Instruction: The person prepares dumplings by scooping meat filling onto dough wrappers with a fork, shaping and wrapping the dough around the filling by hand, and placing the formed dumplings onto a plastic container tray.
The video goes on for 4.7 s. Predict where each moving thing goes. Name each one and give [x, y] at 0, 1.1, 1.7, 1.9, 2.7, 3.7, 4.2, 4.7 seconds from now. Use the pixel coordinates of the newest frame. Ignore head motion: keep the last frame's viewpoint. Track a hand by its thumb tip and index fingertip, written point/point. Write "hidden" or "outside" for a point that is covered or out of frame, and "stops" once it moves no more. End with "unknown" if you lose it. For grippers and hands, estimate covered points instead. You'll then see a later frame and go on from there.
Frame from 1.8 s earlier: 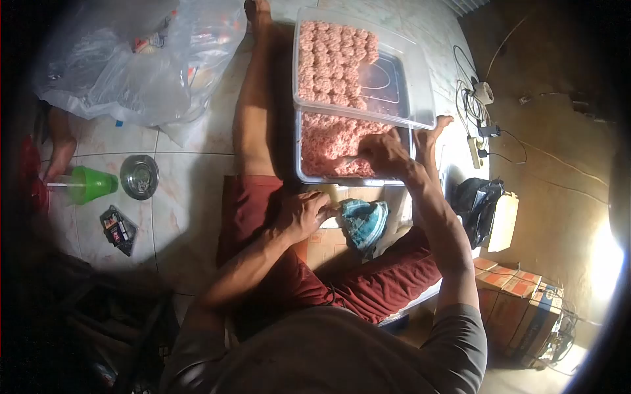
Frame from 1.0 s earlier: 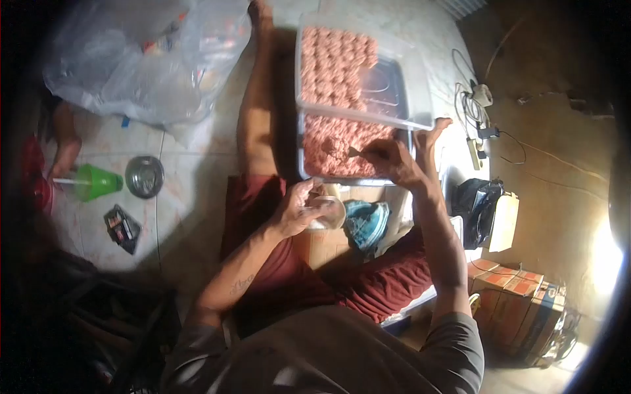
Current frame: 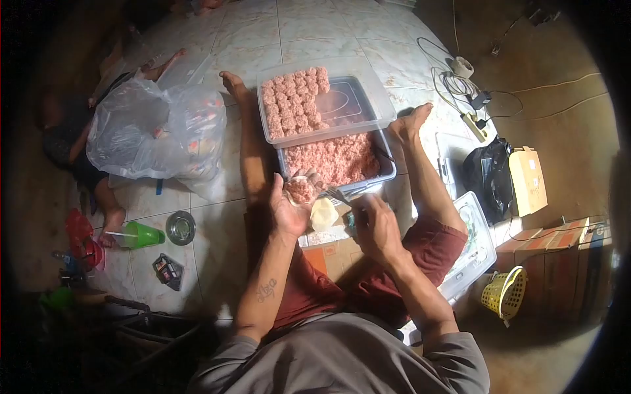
metal fork: [340, 196] [345, 179] [368, 183] [382, 202] [343, 204] [349, 208] [344, 182] [346, 197]
dumpling wrapper with meat filling: [300, 191] [315, 188] [313, 196] [311, 202] [323, 214] [309, 204] [317, 211] [310, 197]
left hand: [274, 175]/[304, 169] [302, 176]/[316, 169] [298, 175]/[323, 175] [289, 177]/[323, 180] [292, 186]/[330, 182] [288, 184]/[315, 182] [323, 224]/[322, 209] [327, 210]/[314, 184]
right hand: [360, 211]/[357, 204] [357, 190]/[357, 187] [379, 195]/[378, 193] [392, 209]/[392, 208] [356, 210]/[351, 200] [356, 215]/[354, 206] [340, 196]/[340, 196] [358, 207]/[353, 202]

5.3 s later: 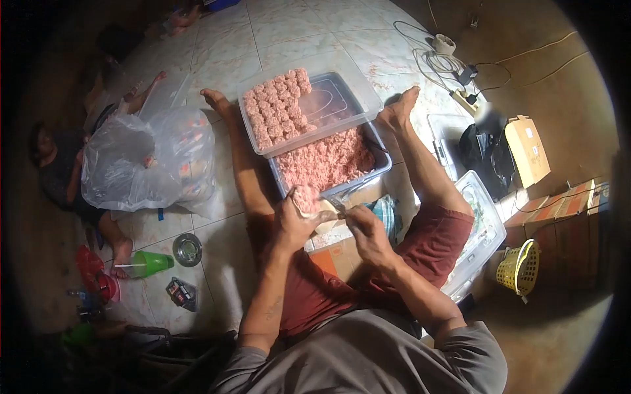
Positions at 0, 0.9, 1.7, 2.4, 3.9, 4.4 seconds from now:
metal fork: [338, 207] [340, 228] [323, 232] [328, 223] [327, 224] [346, 206]
dumpling wrapper with meat filling: [307, 201] [299, 220] [309, 225] [296, 221] [307, 214] [297, 215]
left hand: [332, 208]/[308, 195] [320, 237]/[309, 209] [334, 246]/[317, 219] [321, 231]/[307, 215] [326, 219]/[312, 208] [320, 212]/[305, 208]
right hand: [348, 220]/[342, 216] [346, 244]/[336, 245] [332, 245]/[324, 241] [349, 235]/[349, 229] [345, 232]/[343, 226] [360, 222]/[362, 221]

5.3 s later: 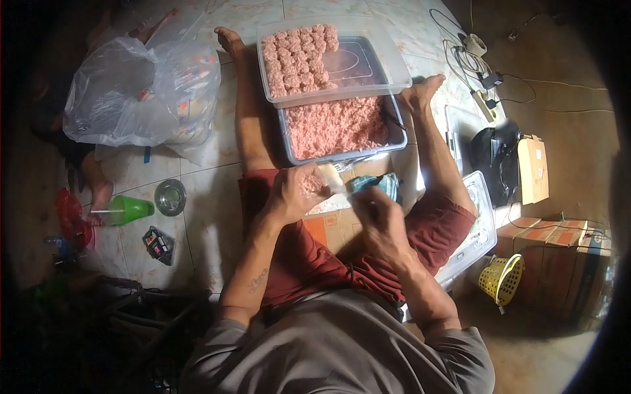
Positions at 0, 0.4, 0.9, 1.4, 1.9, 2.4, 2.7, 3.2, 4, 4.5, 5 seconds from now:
metal fork: [344, 192] [355, 183] [338, 195] [337, 197] [358, 164] [370, 143] [378, 130] [378, 130] [375, 129] [382, 126] [366, 126]
dumpling wrapper with meat filling: [311, 184] [299, 181] [314, 185] [315, 186] [303, 192] [341, 132] [337, 53] [327, 52] stops
left hand: [332, 191]/[319, 184] [329, 197]/[316, 180] [334, 188]/[320, 184] [330, 197]/[326, 179] [321, 202]/[312, 193] [337, 139]/[333, 122] [351, 182]/[352, 169] [352, 197]/[353, 188] [347, 181]/[345, 144] [328, 192]/[330, 185] [331, 186]/[327, 179]
right hand: [356, 204]/[355, 204] [367, 206]/[370, 202] [357, 208]/[352, 203] [357, 211]/[355, 206] [367, 175]/[366, 178] [336, 139]/[340, 116] [339, 54]/[340, 45] [324, 57]/[332, 40] [381, 131]/[388, 121] [388, 122]/[392, 118] [373, 128]/[374, 127]

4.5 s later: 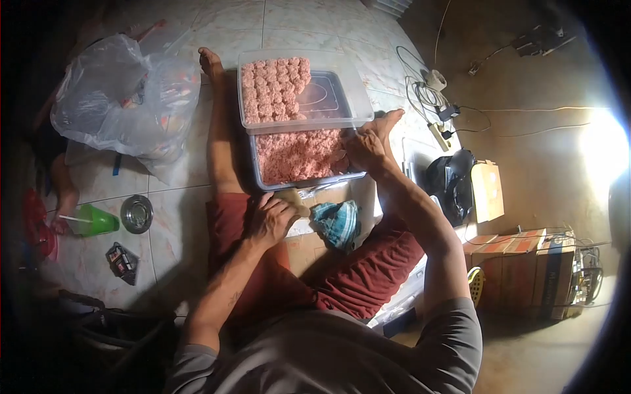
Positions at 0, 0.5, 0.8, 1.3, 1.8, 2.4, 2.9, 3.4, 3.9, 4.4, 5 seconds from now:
metal fork: [344, 156] [329, 156] [334, 155] [344, 155] [324, 180] [308, 204] [326, 182] [306, 182] [300, 209] [307, 208] [302, 218]
dumpling wrapper with meat filling: [294, 204] [296, 211] [294, 213] [294, 210] [310, 168] [269, 188] [286, 185] [291, 183] [292, 199] [278, 207] [283, 210]
left hand: [294, 215]/[296, 209] [297, 210]/[293, 204] [298, 217]/[295, 215] [285, 187]/[299, 188] [262, 149]/[307, 142] [237, 164]/[284, 157] [245, 165]/[290, 161] [244, 165]/[293, 155] [245, 170]/[297, 165] [249, 173]/[296, 179] [250, 185]/[295, 184]
right hand: [350, 152]/[354, 149] [335, 158]/[337, 157] [339, 150]/[341, 145] [353, 157]/[353, 158] [337, 193]/[332, 181] [329, 215]/[317, 206] [311, 201]/[310, 205] [298, 204]/[299, 214] [326, 231]/[311, 212] [333, 224]/[319, 208] [324, 233]/[312, 220]

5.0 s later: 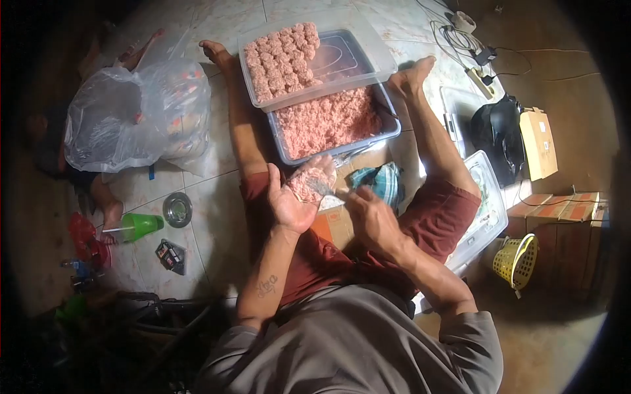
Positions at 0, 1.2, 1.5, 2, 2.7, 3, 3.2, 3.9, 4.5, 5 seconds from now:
metal fork: [330, 191] [368, 174] [354, 174] [337, 195] [345, 173] [342, 145] [340, 178] [335, 184] stops
dumpling wrapper with meat filling: [309, 185] [311, 185] [309, 178] [316, 188] [333, 196] [309, 184] [304, 174] [308, 182] [290, 171] [306, 180]
left hand: [269, 165]/[318, 155] [275, 163]/[315, 161] [266, 161]/[315, 147] [270, 167]/[312, 159] [297, 180]/[318, 165] [327, 192]/[325, 172] [326, 183]/[318, 167] [329, 188]/[315, 173] [325, 178]/[303, 166] [330, 189]/[317, 170]
right hand: [354, 206]/[340, 192] [389, 194]/[380, 182] [371, 199]/[363, 184] [359, 209]/[348, 197] [338, 193]/[335, 191] [350, 158]/[346, 156] [347, 194]/[338, 191] [348, 196]/[338, 192] [357, 198]/[347, 194] [352, 201]/[345, 198]

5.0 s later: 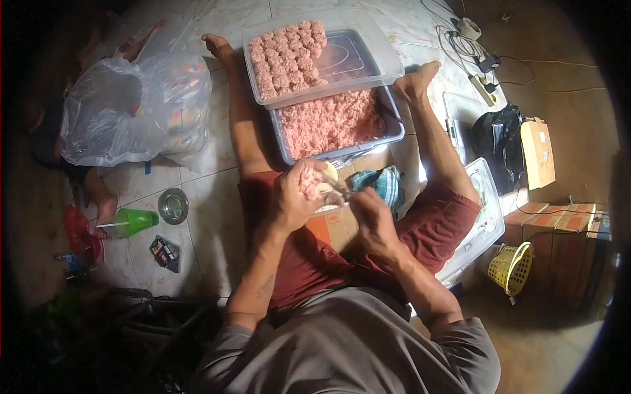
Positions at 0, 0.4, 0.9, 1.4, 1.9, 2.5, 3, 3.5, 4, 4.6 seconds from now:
metal fork: [337, 187] [325, 189] [335, 194] [359, 174] [346, 190] [337, 202] [352, 183] [334, 203] [333, 199] [350, 183]
dumpling wrapper with meat filling: [310, 182] [307, 182] [316, 190] [302, 195] [313, 185] [321, 192] [312, 189] [317, 197] [315, 195] [310, 188]
left hand: [334, 193]/[321, 172] [346, 199]/[323, 172] [332, 195]/[320, 180] [328, 204]/[316, 195] [335, 191]/[321, 184] [339, 202]/[326, 187] [333, 198]/[318, 190] [334, 209]/[326, 187] [337, 205]/[325, 191] [337, 195]/[323, 181]
right hand: [355, 205]/[348, 201] [343, 208]/[334, 198] [356, 203]/[347, 195] [369, 189]/[364, 191] [362, 203]/[362, 198] [358, 216]/[353, 205] [373, 207]/[373, 201] [359, 216]/[355, 211] [355, 214]/[355, 211] [362, 199]/[363, 196]

